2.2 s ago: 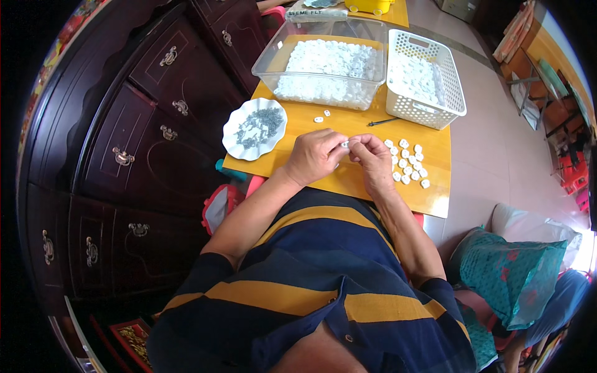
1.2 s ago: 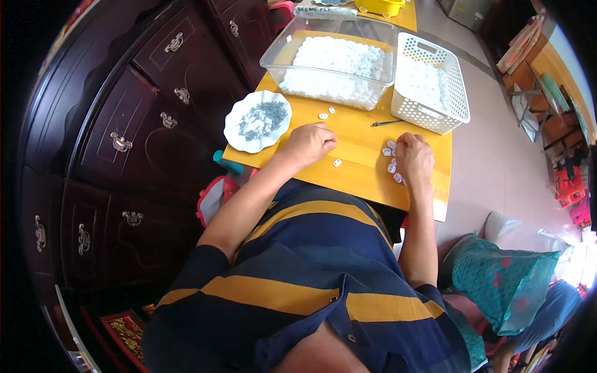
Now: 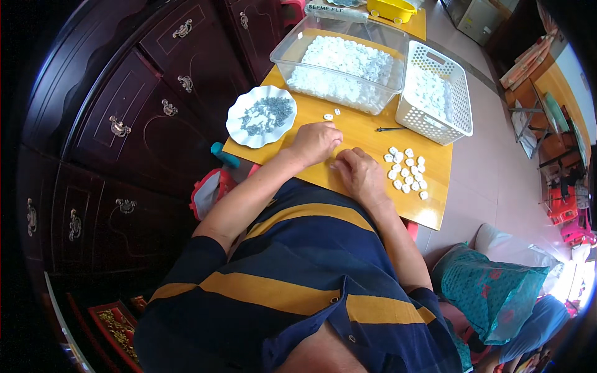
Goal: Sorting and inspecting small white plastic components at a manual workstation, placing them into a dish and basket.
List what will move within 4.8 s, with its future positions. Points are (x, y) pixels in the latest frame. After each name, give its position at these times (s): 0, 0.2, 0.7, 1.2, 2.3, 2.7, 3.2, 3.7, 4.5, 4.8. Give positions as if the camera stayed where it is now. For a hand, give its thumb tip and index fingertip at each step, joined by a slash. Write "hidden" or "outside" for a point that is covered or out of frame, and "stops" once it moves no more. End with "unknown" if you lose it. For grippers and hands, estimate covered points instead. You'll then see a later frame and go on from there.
small white plastic insert: hidden hidden hidden hidden (348, 150) (347, 151) (348, 150) (358, 143) stops
white plastic two-hole shell: (328, 117) (328, 117) (328, 117) (328, 117) (328, 117) (328, 117) (328, 116) (327, 116) (337, 117) (345, 124)
left hand: (338, 140)/(337, 142) (338, 137)/(338, 138) (339, 140)/(336, 139) (335, 135)/(335, 134) (345, 142)/(347, 136) (346, 145)/(348, 139) (342, 140)/(350, 130) (326, 120)/(325, 113) (334, 119)/(338, 117) (344, 125)/(347, 123)
right hand: (340, 166)/(343, 162) (331, 168)/(335, 164) (331, 166)/(337, 164) (347, 152)/(350, 151) (352, 150)/(355, 144) (350, 151)/(354, 146) (352, 149)/(357, 146) (362, 143)/(366, 137) stops

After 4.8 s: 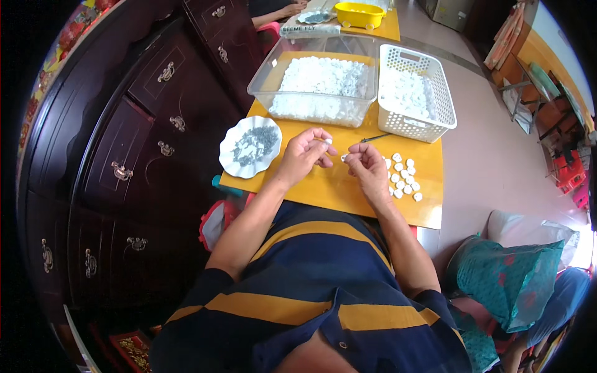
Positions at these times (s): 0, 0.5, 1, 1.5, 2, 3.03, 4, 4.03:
white plastic two-hole shell: (327, 142) (322, 142) (320, 139) (330, 147) (329, 150) (320, 139) (332, 151) (332, 153)
left hand: (326, 143)/(329, 140) (322, 140)/(324, 135) (320, 142)/(324, 134) (326, 150)/(334, 140) (328, 152)/(335, 146) (321, 141)/(323, 137) (332, 157)/(336, 147) (332, 159)/(337, 149)

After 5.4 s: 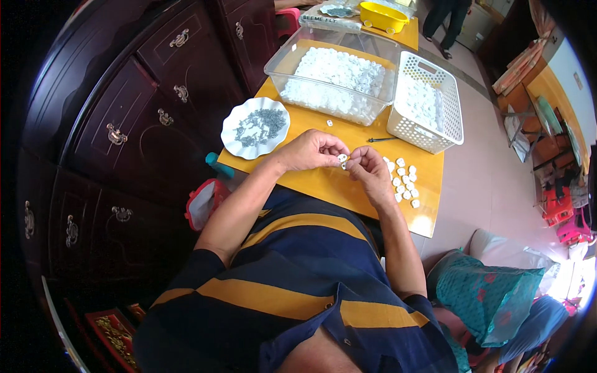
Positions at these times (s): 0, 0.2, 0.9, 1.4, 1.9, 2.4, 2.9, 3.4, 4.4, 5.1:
small white plastic insert: (344, 165) (347, 164) (351, 157) (351, 154) (352, 159) hidden hidden hidden hidden hidden
larger bunch of white plastic buckles: (407, 190) (407, 190) (407, 190) (407, 190) (407, 190) (407, 190) (407, 190) (407, 190) (407, 190) (427, 197)
left hand: (339, 164)/(346, 156) (344, 164)/(351, 156) (353, 161)/(356, 148) (351, 157)/(354, 144) (352, 161)/(355, 146) (352, 158)/(355, 148) (351, 163)/(355, 153) (352, 159)/(355, 148) (357, 172)/(361, 158) (397, 198)/(399, 187)
right hand: (349, 164)/(351, 159) (351, 161)/(354, 158) (356, 155)/(361, 153) (360, 152)/(354, 152) (359, 154)/(351, 157) (360, 154)/(352, 159) (357, 156)/(350, 162) (359, 156)/(353, 161) (400, 143)/(395, 144) (448, 219)/(439, 206)

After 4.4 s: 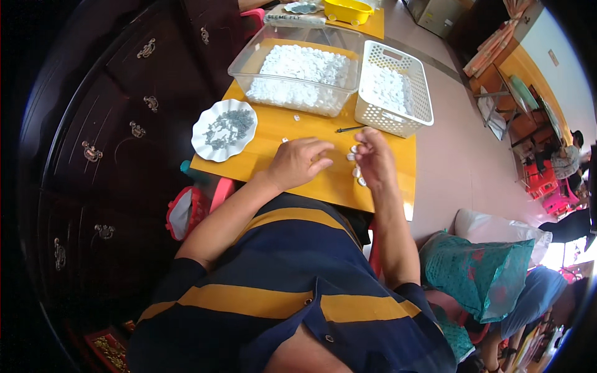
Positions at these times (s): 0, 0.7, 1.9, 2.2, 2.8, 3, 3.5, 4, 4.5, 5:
larger bunch of white plastic buckles: (360, 177) (402, 180) hidden hidden (440, 174) hidden hidden hidden hidden (447, 170)
left hand: (328, 163)/(331, 149) (372, 186)/(373, 175) (417, 185)/(415, 182) (424, 175)/(425, 173) (410, 184)/(414, 166) (413, 180)/(416, 170) (428, 186)/(429, 184) (440, 197)/(437, 193) (437, 186)/(434, 185) (403, 188)/(399, 192)
right hand: (369, 130)/(364, 132) (427, 203)/(417, 190) (415, 176)/(406, 168) (414, 176)/(407, 167) (416, 171)/(404, 163) (412, 170)/(401, 164) (418, 175)/(407, 169) (418, 178)/(410, 171) (418, 181)/(411, 173) (449, 166)/(445, 160)

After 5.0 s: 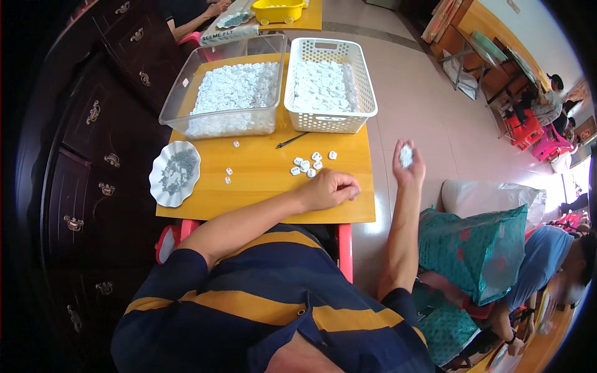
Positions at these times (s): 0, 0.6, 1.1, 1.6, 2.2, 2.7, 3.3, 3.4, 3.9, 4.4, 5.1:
smaller bunch of white plastic buckles: (309, 164) (316, 164) hidden hidden hidden hidden (391, 189) (410, 171) hidden hidden hidden
left hand: (358, 188)/(356, 192) (316, 187)/(314, 157) (347, 172)/(353, 154) (377, 163)/(376, 160) (390, 162)/(383, 161) (398, 166)/(393, 166) (361, 172)/(360, 170) (357, 170)/(356, 168) (347, 174)/(348, 171) (325, 175)/(326, 174) (247, 165)/(238, 142)
right hand: (414, 145)/(408, 140) (415, 134)/(397, 124) (388, 150)/(371, 139) (383, 150)/(368, 140) (379, 157)/(367, 150) (384, 160)/(372, 153) (399, 178)/(394, 172) (417, 162)/(412, 156) (338, 41)/(343, 34) (216, 224)/(175, 200) outside

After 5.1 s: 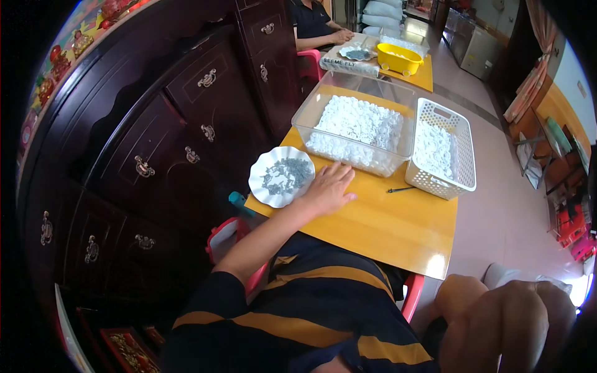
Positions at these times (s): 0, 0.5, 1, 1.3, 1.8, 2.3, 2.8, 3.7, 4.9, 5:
handful of white plastic shells: hidden hidden hidden hidden hidden (382, 172) (380, 171) (366, 101) (368, 199) (371, 200)
left hand: (352, 196)/(351, 172) (354, 196)/(351, 173) (350, 156)/(352, 147) (365, 127)/(366, 130) (381, 149)/(374, 148) (385, 173)/(371, 175) (387, 176)/(379, 178) (373, 88)/(376, 98) (375, 191)/(373, 190) (377, 190)/(375, 188)
right hand: (519, 355)/(515, 329) (535, 335)/(523, 326) (408, 177)/(407, 175) (368, 189)/(366, 187) (370, 189)/(368, 185) (371, 186)/(369, 185) (369, 186)/(367, 183) (375, 183)/(368, 185) (384, 184)/(373, 178) (388, 182)/(375, 178)

